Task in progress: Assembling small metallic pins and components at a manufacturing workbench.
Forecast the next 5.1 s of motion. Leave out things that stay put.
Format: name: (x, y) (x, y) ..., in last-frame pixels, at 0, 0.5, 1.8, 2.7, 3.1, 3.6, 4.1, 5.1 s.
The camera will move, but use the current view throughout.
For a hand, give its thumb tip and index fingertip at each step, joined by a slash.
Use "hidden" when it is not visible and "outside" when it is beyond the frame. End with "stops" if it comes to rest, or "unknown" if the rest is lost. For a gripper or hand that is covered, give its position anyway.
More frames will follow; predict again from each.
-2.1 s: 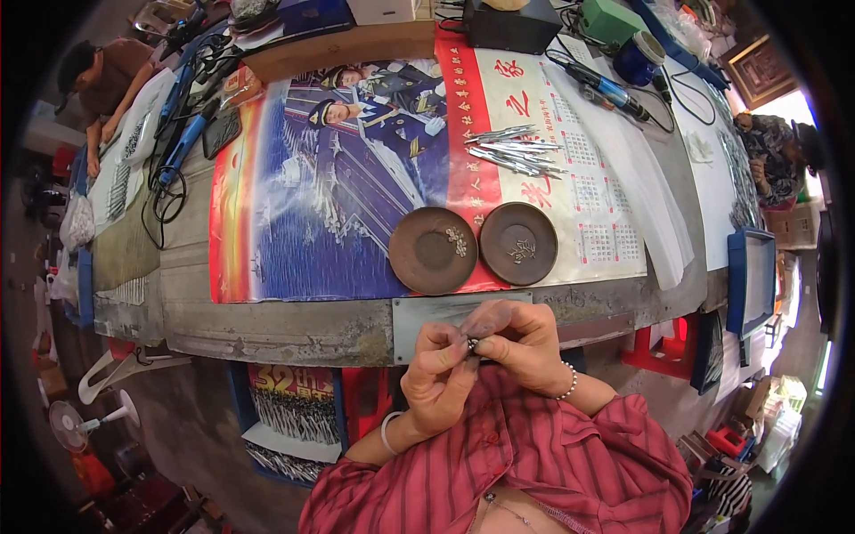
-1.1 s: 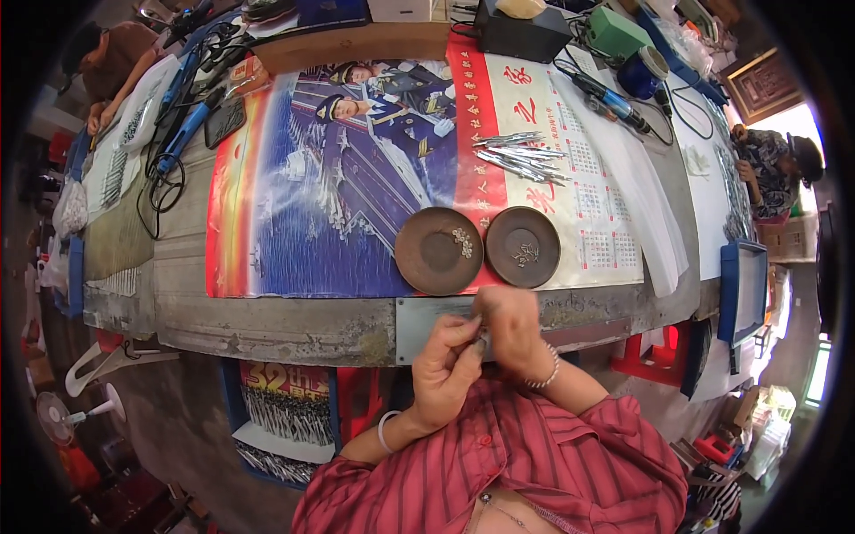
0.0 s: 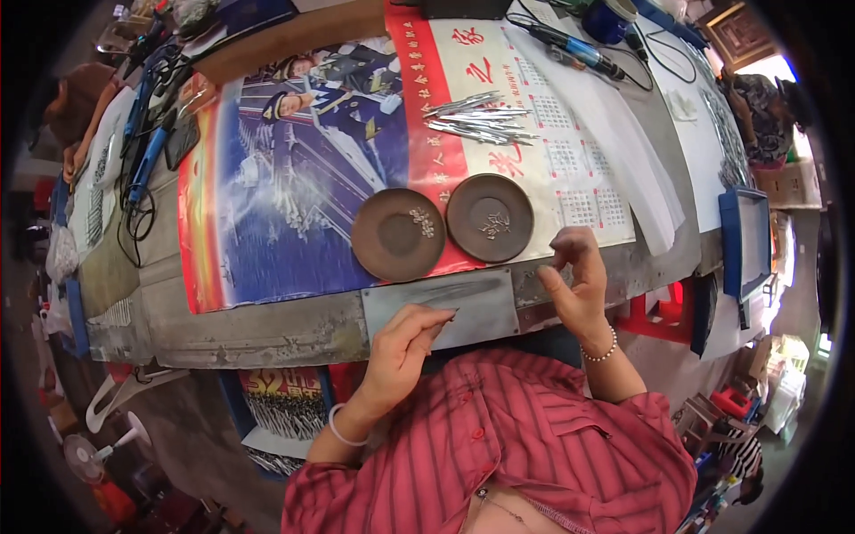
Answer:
slender silver metal pin: (450, 315) (484, 286) (457, 320) (449, 327) (450, 322) (428, 326) (446, 336) hidden
left hand: (436, 328)/(449, 314) (467, 303)/(482, 288) (450, 340)/(448, 310) (442, 346)/(436, 323) (443, 344)/(438, 322) (425, 345)/(419, 316) (437, 358)/(429, 322) (234, 396)/(229, 386)
right hand: (538, 268)/(556, 246) (544, 283)/(553, 280) (457, 328)/(468, 313) (453, 325)/(454, 323) (447, 329)/(456, 320) (431, 341)/(437, 329) (442, 342)/(445, 332) (486, 319)/(483, 316)

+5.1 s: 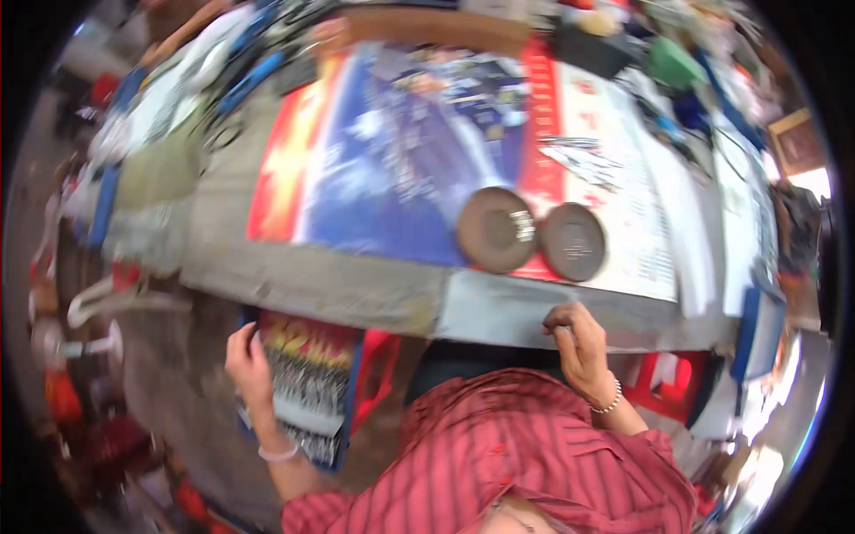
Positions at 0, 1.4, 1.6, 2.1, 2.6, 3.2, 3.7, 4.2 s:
slender silver metal pin: hidden hidden (589, 147) (491, 311) (502, 310) (548, 302) (571, 289) (561, 290)
tiny metal spring: hidden hidden hidden hidden hidden (589, 248) (585, 275) (569, 286)
left hand: (259, 337)/(259, 326) (570, 184)/(574, 180) (568, 160)/(583, 152) (492, 304)/(499, 284) (500, 320)/(508, 300) (543, 311)/(549, 298) (553, 299)/(570, 284) (545, 306)/(558, 289)
right hand: (555, 329)/(554, 326) (594, 325)/(601, 322) (597, 322)/(605, 318) (583, 248)/(587, 245) (577, 245)/(584, 239) (597, 250)/(598, 241) (589, 285)/(597, 270) (574, 295)/(581, 284)

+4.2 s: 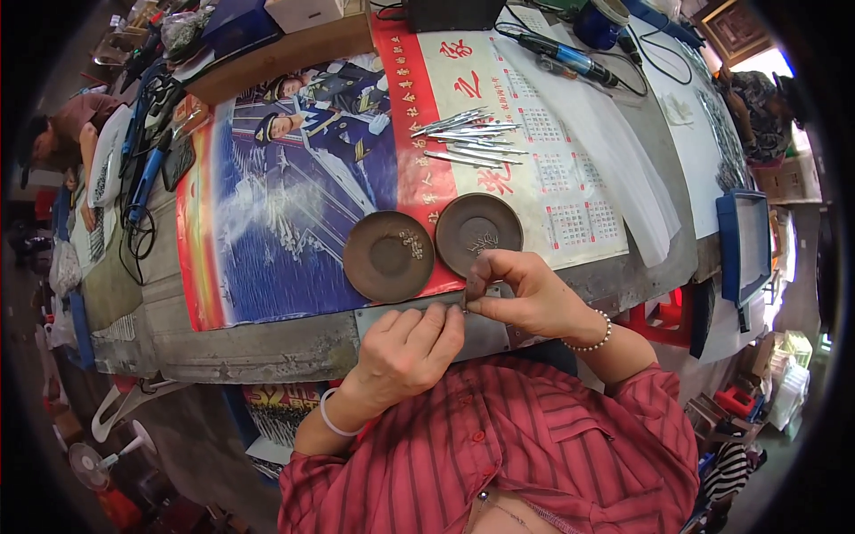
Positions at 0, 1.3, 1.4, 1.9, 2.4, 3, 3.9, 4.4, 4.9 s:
slender silver metal pin: (458, 308) (385, 328) (379, 327) (388, 328) (417, 328) (435, 343) (462, 344) (453, 343) (478, 303)
small round metal nut: hidden hidden (420, 249) (422, 306) (418, 325) (435, 340) hidden hidden hidden
left hand: (446, 330)/(452, 310) (378, 338)/(380, 323) (376, 339)/(375, 324) (385, 337)/(387, 316) (414, 345)/(414, 319) (433, 359)/(427, 340) (456, 356)/(456, 338) (444, 362)/(446, 348) (457, 319)/(470, 304)
right hand: (474, 309)/(479, 296) (438, 281)/(429, 258) (438, 285)/(429, 261) (435, 315)/(431, 304) (422, 343)/(428, 333) (437, 348)/(445, 330) (482, 284)/(510, 251) (488, 289)/(524, 243) (541, 303)/(550, 296)

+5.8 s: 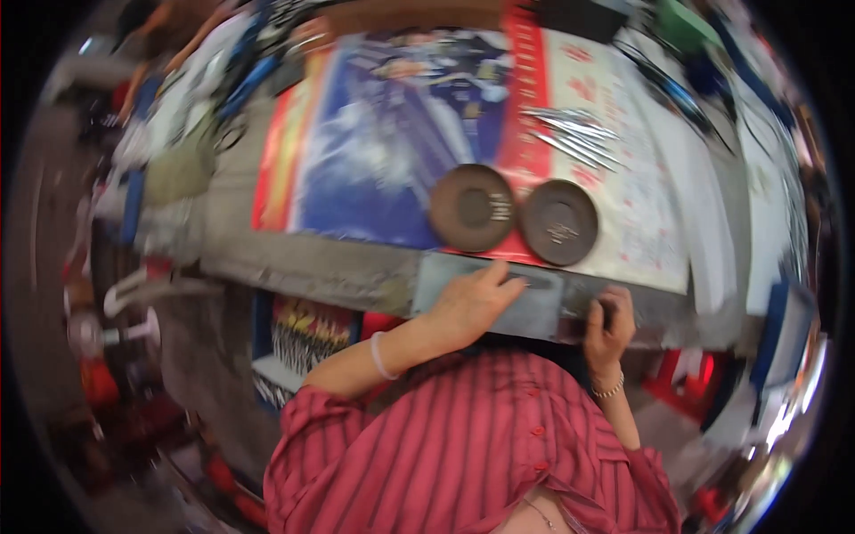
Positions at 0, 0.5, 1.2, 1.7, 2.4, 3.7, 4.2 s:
slender silver metal pin: (524, 283) (519, 304) (503, 318) (508, 319) (491, 321) hidden hidden
left hand: (502, 299)/(522, 284) (506, 322)/(515, 289) (493, 338)/(495, 316) (498, 338)/(500, 312) (484, 342)/(487, 306) (336, 375)/(331, 367) (340, 312)/(339, 310)
right hand: (593, 302)/(598, 300) (549, 299)/(531, 303) (505, 324)/(517, 318) (507, 325)/(518, 321) (491, 337)/(499, 329) (403, 368)/(415, 357) (425, 377)/(428, 364)

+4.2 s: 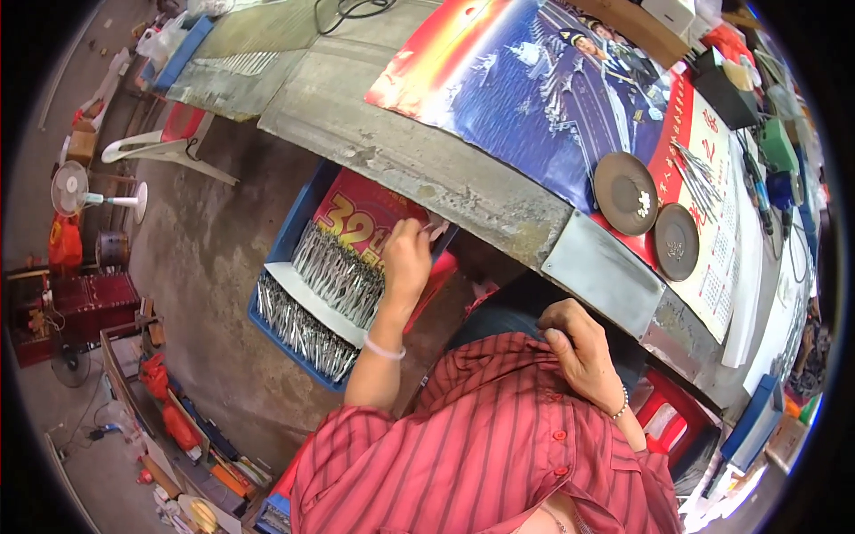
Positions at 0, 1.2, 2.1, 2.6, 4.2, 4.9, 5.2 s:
slender silver metal pin: hidden hidden hidden hidden (707, 277) (686, 283) (673, 288)
crumpled white tissue: (436, 230) (556, 290) (595, 293) (640, 268) (739, 266) (739, 288) (725, 279)
left hand: (422, 235)/(420, 233) (519, 307)/(528, 293) (609, 274)/(591, 286) (632, 260)/(625, 256) (704, 286)/(704, 273) (684, 290)/(684, 275) (673, 284)/(674, 279)
right hand: (542, 337)/(547, 323) (551, 302)/(550, 296) (582, 310)/(591, 301) (626, 288)/(626, 277) (730, 300)/(745, 287) (739, 307)/(749, 305) (715, 303)/(724, 296)

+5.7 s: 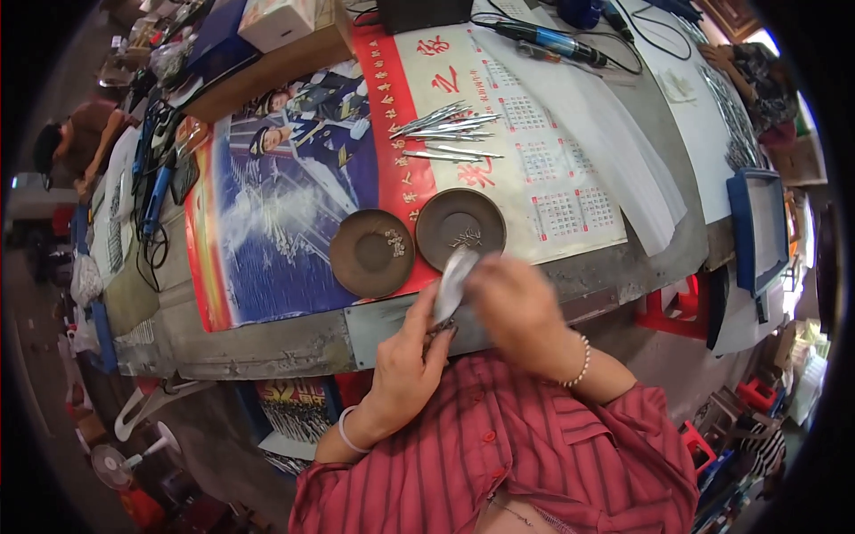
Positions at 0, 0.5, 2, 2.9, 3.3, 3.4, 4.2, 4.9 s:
slender silver metal pin: (440, 327) (401, 377) (310, 434) (295, 431) (295, 425) (294, 426) (314, 337) (303, 360)
crumpled white tissue: (456, 280) (446, 269) (306, 364) (298, 359) (310, 362) (311, 356) (316, 373) (300, 358)
left hand: (443, 332)/(431, 283) (396, 394)/(374, 345) (317, 446)/(285, 427) (300, 443)/(277, 425) (300, 437)/(282, 419) (298, 438)/(280, 419) (320, 333)/(325, 335) (310, 355)/(317, 356)
right hand: (490, 301)/(481, 282) (475, 290)/(471, 276) (337, 385)/(324, 377) (329, 378)/(319, 374) (328, 392)/(317, 386) (327, 386)/(320, 380) (338, 394)/(327, 384) (330, 383)/(317, 372)

